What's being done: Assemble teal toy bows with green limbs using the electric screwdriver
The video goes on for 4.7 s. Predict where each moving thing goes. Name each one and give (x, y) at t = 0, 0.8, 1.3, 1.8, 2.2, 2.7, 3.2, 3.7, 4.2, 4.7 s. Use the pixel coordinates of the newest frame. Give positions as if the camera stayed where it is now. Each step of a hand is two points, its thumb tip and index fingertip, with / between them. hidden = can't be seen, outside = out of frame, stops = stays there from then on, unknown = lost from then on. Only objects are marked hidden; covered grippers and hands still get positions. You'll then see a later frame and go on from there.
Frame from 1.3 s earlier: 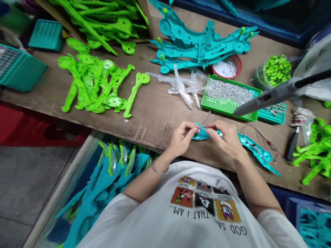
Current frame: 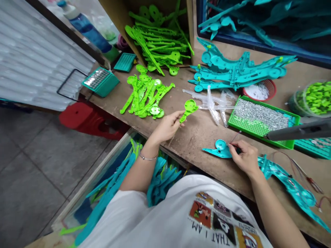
green limb half with ribbed inside: (185, 116) (210, 144) (213, 141) (215, 141) (217, 140) (214, 143) (211, 143) (209, 143) stops
thin red and black wire: (233, 140) (238, 144) (238, 144) (238, 144) (240, 144) (235, 144) (217, 141) (216, 138) stops
left hand: (180, 121)/(187, 112) (204, 145)/(218, 147) (207, 140)/(220, 145) (212, 140)/(218, 141) (217, 148)/(224, 142) (222, 167)/(223, 147) (213, 149)/(211, 150) (208, 147)/(209, 144) (207, 147)/(207, 143) (207, 147)/(202, 135)
right hand: (230, 146)/(230, 147) (235, 149)/(235, 152) (236, 150)/(236, 152) (235, 150)/(236, 153) (235, 152)/(235, 155) (232, 149)/(232, 151) (217, 146)/(215, 146) (216, 143)/(217, 146) (215, 145)/(215, 148) (215, 145)/(214, 147)

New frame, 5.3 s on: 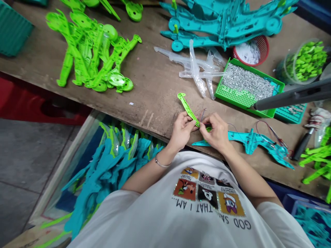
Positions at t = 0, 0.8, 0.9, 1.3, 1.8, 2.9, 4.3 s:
thin red and black wire: (202, 116) (202, 116) (204, 116) (203, 116) (201, 115) (197, 112) (188, 109)
right hand: (202, 123)/(203, 126) (204, 123)/(203, 125) (205, 123)/(203, 125) (204, 128)/(201, 124) (200, 134)/(197, 127) (203, 126)/(197, 125) (189, 108)/(183, 107)

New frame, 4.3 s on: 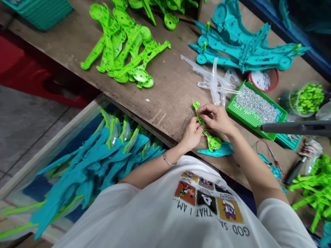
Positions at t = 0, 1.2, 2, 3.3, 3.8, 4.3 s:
thin red and black wire: (201, 117) (200, 116) (200, 117) (207, 130) (209, 136) (210, 136)
right hand: (203, 116)/(197, 114) (204, 117)/(200, 115) (203, 117)/(197, 116) (222, 135)/(218, 133) (211, 143)/(209, 142) (211, 142)/(209, 141)

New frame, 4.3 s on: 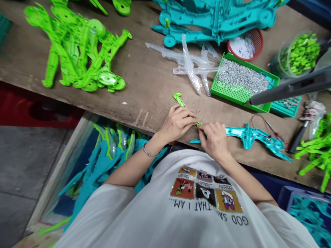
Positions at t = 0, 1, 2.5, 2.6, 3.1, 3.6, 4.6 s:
thin red and black wire: (199, 124) (201, 124) (213, 128) (215, 129) (215, 127) (219, 126) (220, 125)
left hand: (195, 123)/(197, 123) (191, 126)/(197, 127) (206, 143)/(212, 133) (205, 142)/(212, 132) (210, 144)/(215, 130) (212, 143)/(218, 129) (212, 142)/(219, 128)
right hand: (201, 130)/(199, 129) (207, 126)/(206, 127) (215, 129)/(213, 130) (217, 129)/(215, 130) (217, 129)/(216, 130) (226, 130)/(220, 128) (226, 129)/(222, 130)

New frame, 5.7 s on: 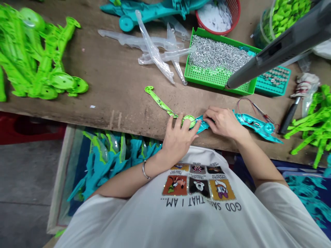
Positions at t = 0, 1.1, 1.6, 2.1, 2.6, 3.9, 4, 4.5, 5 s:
clear plastic blade insert: (153, 50) (153, 50) (153, 50) (153, 50) (148, 51) (161, 113) (158, 112) (146, 113) (146, 113)
thin red and black wire: (202, 116) (212, 116) (213, 112) (209, 114) (210, 114) (211, 114) (211, 114) hidden hidden
left hand: (195, 136)/(201, 121) (195, 135)/(200, 121) (195, 132)/(200, 118) (180, 109)/(183, 97) (163, 68)/(143, 50) (173, 115)/(153, 92) (174, 115)/(152, 92) outside unknown
right hand: (206, 118)/(205, 120) (219, 118)/(220, 120) (219, 115)/(221, 116) (218, 118)/(214, 116) (218, 120)/(213, 116) stops

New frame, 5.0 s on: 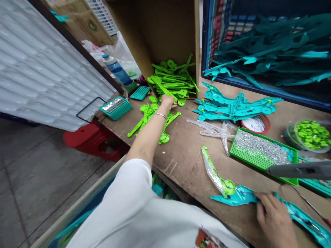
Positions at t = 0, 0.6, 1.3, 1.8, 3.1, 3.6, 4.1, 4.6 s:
clear plastic blade insert: (212, 175) (212, 175) (212, 175) (212, 175) (216, 176) (220, 173) (219, 169) (218, 170)
smooth green limb cover: hidden (227, 199) (213, 166) (212, 165) (219, 170) (219, 167) stops
right hand: (259, 201)/(255, 197) (257, 197)/(253, 181) (215, 172)/(212, 163) (213, 172)/(211, 163) (208, 162)/(210, 162) (213, 162)/(213, 163) (234, 189)/(229, 183) (234, 189)/(229, 183)

